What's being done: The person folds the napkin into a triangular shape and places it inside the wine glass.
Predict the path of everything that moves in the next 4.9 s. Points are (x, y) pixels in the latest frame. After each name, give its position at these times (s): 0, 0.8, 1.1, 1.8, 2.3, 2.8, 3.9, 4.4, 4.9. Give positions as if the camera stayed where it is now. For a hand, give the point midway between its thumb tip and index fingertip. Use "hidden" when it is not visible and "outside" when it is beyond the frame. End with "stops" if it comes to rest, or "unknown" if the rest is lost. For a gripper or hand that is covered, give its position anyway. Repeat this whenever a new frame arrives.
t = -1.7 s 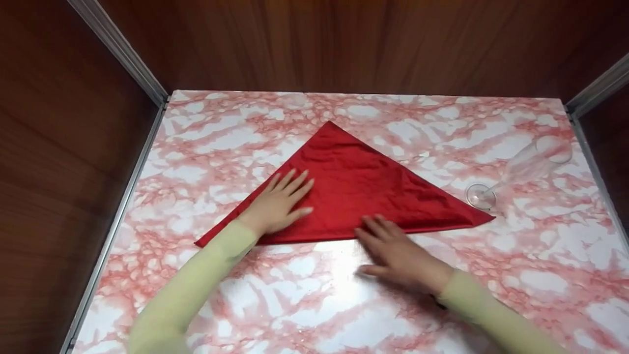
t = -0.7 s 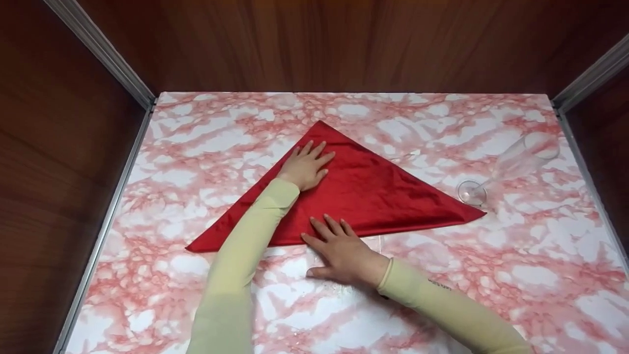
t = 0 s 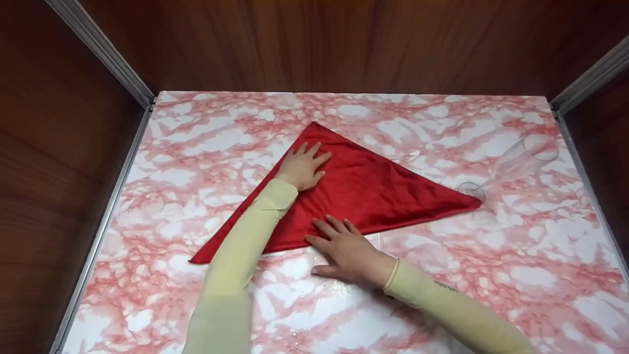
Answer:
red satin napkin: (332, 194) (322, 188) (320, 184) (323, 179) (324, 176) (330, 179) (326, 188) stops
left hand: (332, 160) (317, 161) unknown
right hand: (314, 251) (327, 243) (332, 230) (344, 213) (350, 209) (351, 208) (359, 200) (341, 238) (356, 237)

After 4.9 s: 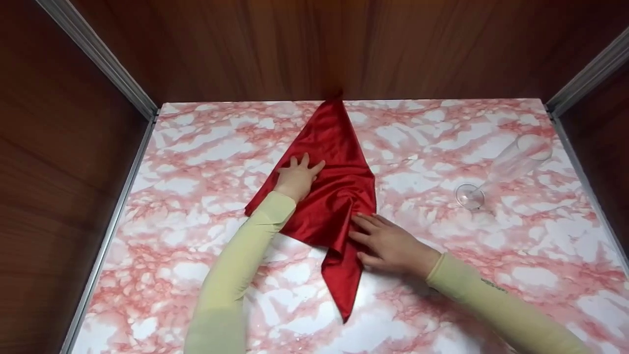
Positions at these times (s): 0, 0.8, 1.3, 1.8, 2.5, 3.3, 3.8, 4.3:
red satin napkin: (324, 195) (326, 203) (327, 204) (325, 205) (326, 205) (327, 207) (334, 208) (340, 206)
left hand: (325, 166) (312, 180) (308, 182) (312, 170) (318, 176) (312, 180) (311, 189) (314, 198)
right hand: (357, 241) (384, 226) (387, 223) (372, 224) (374, 231) (380, 222) (384, 205) (384, 191)

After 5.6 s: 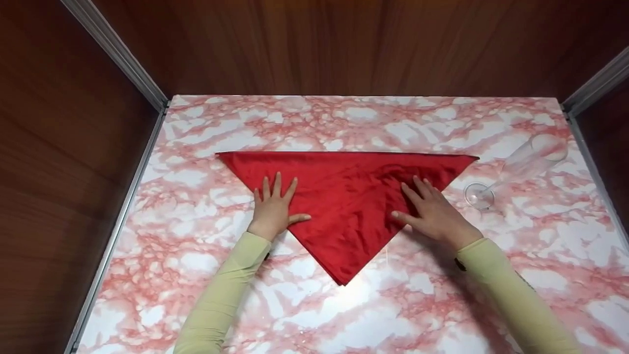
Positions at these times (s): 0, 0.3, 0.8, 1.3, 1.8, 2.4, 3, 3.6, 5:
red satin napkin: (346, 199) (346, 199) (355, 194) (357, 195) (356, 196) (357, 195) (357, 192) (356, 190) (358, 183)

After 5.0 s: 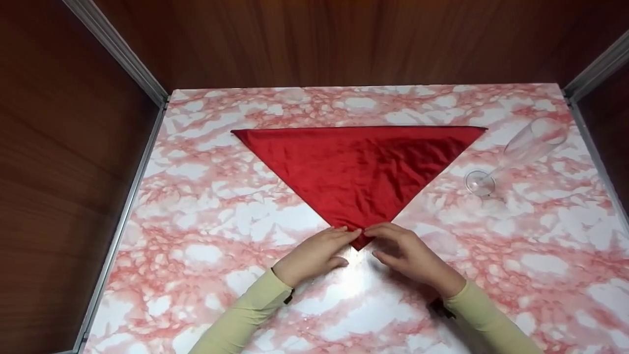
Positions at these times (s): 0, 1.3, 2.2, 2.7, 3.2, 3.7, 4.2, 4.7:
left hand: (359, 244) (363, 231) (363, 230) (362, 228) stops
right hand: (373, 241) (368, 239) (367, 235) (367, 230) (369, 227) (365, 228) (367, 224) (368, 216)

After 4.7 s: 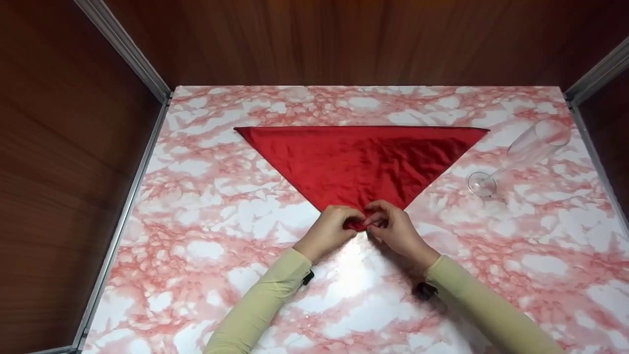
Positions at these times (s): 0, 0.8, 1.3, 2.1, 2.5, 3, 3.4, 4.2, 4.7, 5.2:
left hand: (364, 224) (366, 215) (368, 212) (364, 205) (362, 205) (362, 210) (361, 211) (363, 205) (363, 202) (362, 200)
right hand: (371, 215) (372, 214) (369, 210) (370, 206) (368, 208) (367, 207) (367, 207) (373, 201) stops

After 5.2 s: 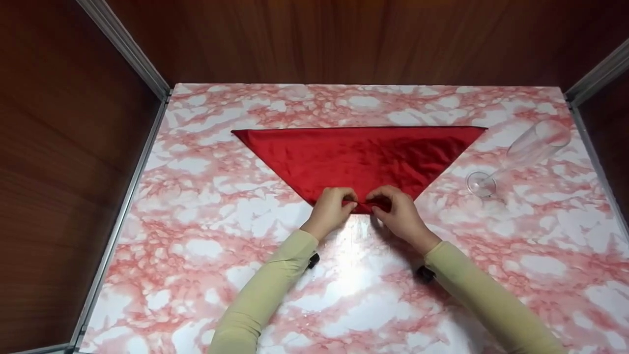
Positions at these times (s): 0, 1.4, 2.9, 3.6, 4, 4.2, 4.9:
left hand: (362, 199) (361, 204) (365, 192) (350, 188) (351, 188) (357, 191) (357, 195)
right hand: (374, 200) (376, 199) (379, 194) stops

